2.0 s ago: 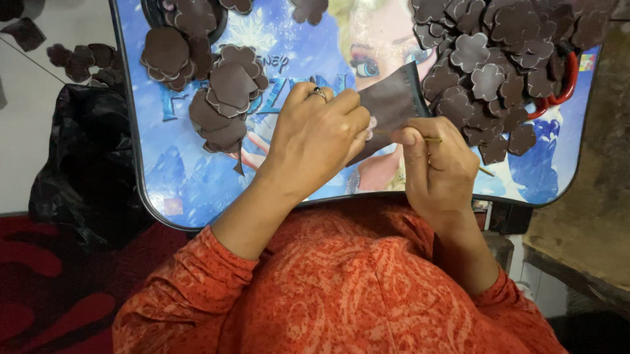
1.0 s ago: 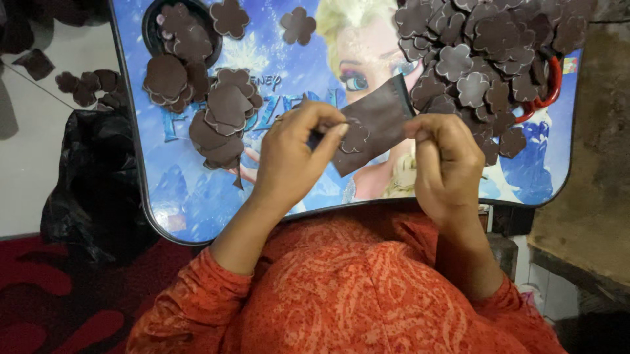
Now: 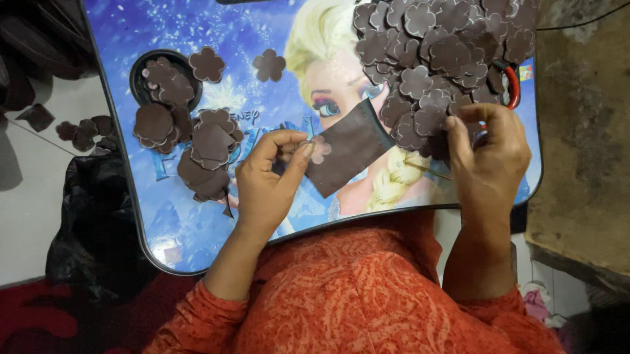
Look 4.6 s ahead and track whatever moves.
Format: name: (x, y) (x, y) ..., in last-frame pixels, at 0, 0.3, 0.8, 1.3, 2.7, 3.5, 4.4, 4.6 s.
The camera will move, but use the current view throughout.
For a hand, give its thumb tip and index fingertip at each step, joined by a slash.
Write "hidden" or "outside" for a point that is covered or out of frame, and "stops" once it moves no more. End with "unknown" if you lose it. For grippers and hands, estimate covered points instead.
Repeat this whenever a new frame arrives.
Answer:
thin gold pen refill: (433, 171) (414, 169) (403, 167) (409, 171) (407, 165) (410, 159) (408, 170) (407, 171)
small pink flower template: (319, 149) (348, 180) (329, 170) (346, 164) (332, 166) stops
brown leather flower piece: (303, 153) (338, 177) (214, 139) hidden (226, 154) stops
left hand: (308, 150)/(304, 139) (339, 176)/(337, 165) (223, 151)/(194, 123) (218, 143)/(214, 124) (329, 182)/(318, 150) (325, 174)/(318, 156) stops
right hand: (451, 119)/(463, 117) (354, 185)/(356, 171) (333, 172)/(334, 165) (349, 163)/(350, 156) (339, 161)/(341, 149) (354, 149)/(351, 135) (350, 168)/(345, 155) (348, 168)/(346, 155)

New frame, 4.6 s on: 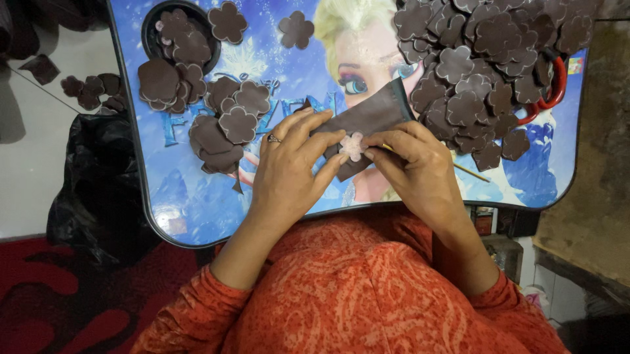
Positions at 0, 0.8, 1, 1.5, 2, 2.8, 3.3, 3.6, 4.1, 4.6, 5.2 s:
thin gold pen refill: (436, 162) (435, 162) (436, 161) (442, 163) (442, 164) (440, 165) (438, 165) (437, 165) (446, 153) (416, 163) (402, 156)
left hand: (344, 158)/(339, 136) (337, 164)/(341, 135) (338, 160)/(339, 136) (344, 154)/(339, 137) (347, 155)/(342, 137) (346, 156)/(342, 138) (346, 157)/(342, 139) (345, 158)/(353, 137) (339, 174)/(357, 142) (336, 186)/(348, 147) (335, 187)/(346, 149)
right hand: (370, 154)/(369, 139) (370, 154)/(368, 140) (370, 153)/(369, 140) (388, 156)/(387, 145) (374, 158)/(378, 139) (378, 154)/(377, 141) (373, 155)/(375, 141) (372, 154)/(375, 142) (447, 141)/(422, 140) (363, 155)/(359, 155) (360, 145)/(359, 147)

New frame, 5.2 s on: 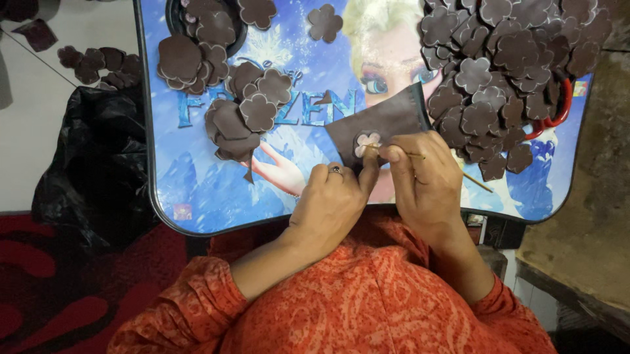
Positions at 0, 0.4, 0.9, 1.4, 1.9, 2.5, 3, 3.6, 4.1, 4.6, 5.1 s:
thin gold pen refill: (431, 160) (429, 159) (434, 158) (438, 154) (443, 153) (444, 154) (445, 163) (450, 164) (450, 161) (451, 173) (449, 175)
left hand: (351, 187)/(367, 149) (353, 186)/(366, 150) (355, 184)/(366, 150) (358, 182)/(371, 149) (357, 183)/(371, 147) (360, 182)/(373, 144) (358, 180)/(376, 143) (359, 182)/(378, 143) (359, 182)/(380, 145) (365, 178)/(380, 148) (366, 168)/(379, 152)
right hand: (390, 146)/(387, 148) (388, 146)/(382, 147) (388, 140)/(386, 140) (395, 135)/(395, 138) (405, 135)/(401, 139) (407, 136)/(404, 138) (409, 147)/(410, 147) (419, 149)/(416, 153) (415, 142)/(415, 143) (417, 159)/(415, 162) (411, 162)/(410, 165)

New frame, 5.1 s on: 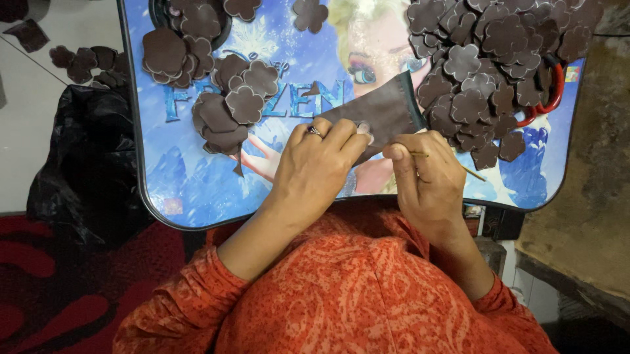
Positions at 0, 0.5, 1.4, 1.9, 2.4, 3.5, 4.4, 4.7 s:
thin gold pen refill: (431, 157) (433, 151) (429, 155) (425, 161) (423, 158) (417, 160) (433, 156) (451, 154)
left hand: (350, 154)/(363, 137) (351, 154)/(365, 136) (349, 153)/(363, 138) (350, 148)/(363, 137) (345, 146)/(362, 134) (347, 137)/(360, 127) (352, 139)/(362, 128) (358, 146)/(355, 121)
right hand: (394, 145)/(393, 149) (402, 138)/(400, 145) (392, 143)/(394, 147) (385, 150)/(386, 153) (376, 146)/(376, 148) (365, 147)/(366, 147) (414, 142)/(407, 149) (435, 136)/(420, 126)

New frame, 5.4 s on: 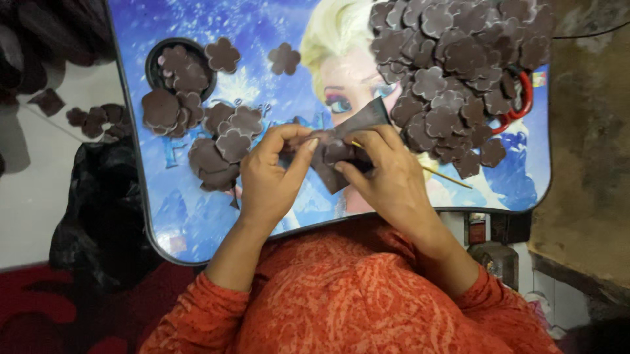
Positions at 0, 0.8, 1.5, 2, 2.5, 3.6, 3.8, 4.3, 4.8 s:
thin gold pen refill: (411, 164) (422, 176) (429, 171) (443, 174) (424, 170) (414, 163) stops
small pink flower template: (321, 141) (355, 168) (366, 159) (376, 150) (345, 160) stops
brown leather flower piece: (333, 148) (348, 169) (252, 120) stops
left hand: (312, 143)/(305, 132) (344, 173)/(339, 164) (233, 146)/(229, 138) (331, 171)/(323, 138) (341, 180)/(325, 159) (340, 176)/(326, 152) (339, 175)/(326, 151) (339, 177)/(327, 152) (336, 164)/(327, 155)
right hand: (340, 165)/(351, 138) (364, 172)/(366, 158) (378, 160)/(380, 153) (391, 154)/(396, 140) (358, 159)/(360, 153) (356, 150)/(351, 140) stops

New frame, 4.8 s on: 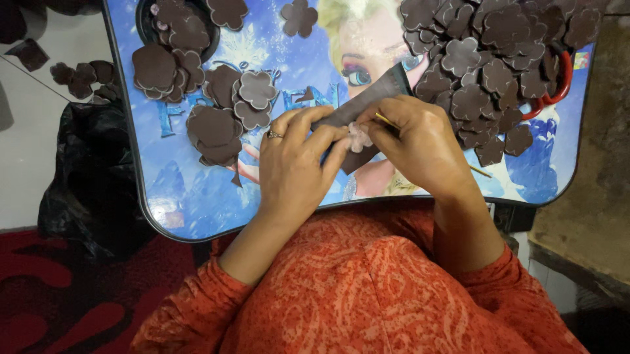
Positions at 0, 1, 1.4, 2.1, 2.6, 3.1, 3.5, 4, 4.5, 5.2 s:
thin gold pen refill: (433, 145) (444, 157) (446, 156) (447, 156) (447, 155) (447, 157) (442, 153) (427, 161) (411, 159) (408, 151)
left hand: (348, 145)/(340, 135) (348, 139)/(343, 132) (352, 143)/(354, 121) (353, 142)/(353, 120) (353, 144)/(353, 122) (354, 146)/(353, 122) (348, 163)/(366, 130) (344, 175)/(357, 141) (338, 178)/(350, 147) (358, 173)/(352, 139)
right hand: (370, 126)/(367, 116) (374, 147)/(376, 122) (375, 148)/(378, 121) (377, 151)/(380, 121) (377, 147)/(379, 119) (376, 147)/(379, 119) (407, 134)/(400, 121) (374, 149)/(371, 149) (356, 148)/(356, 146) (364, 138)/(361, 137)

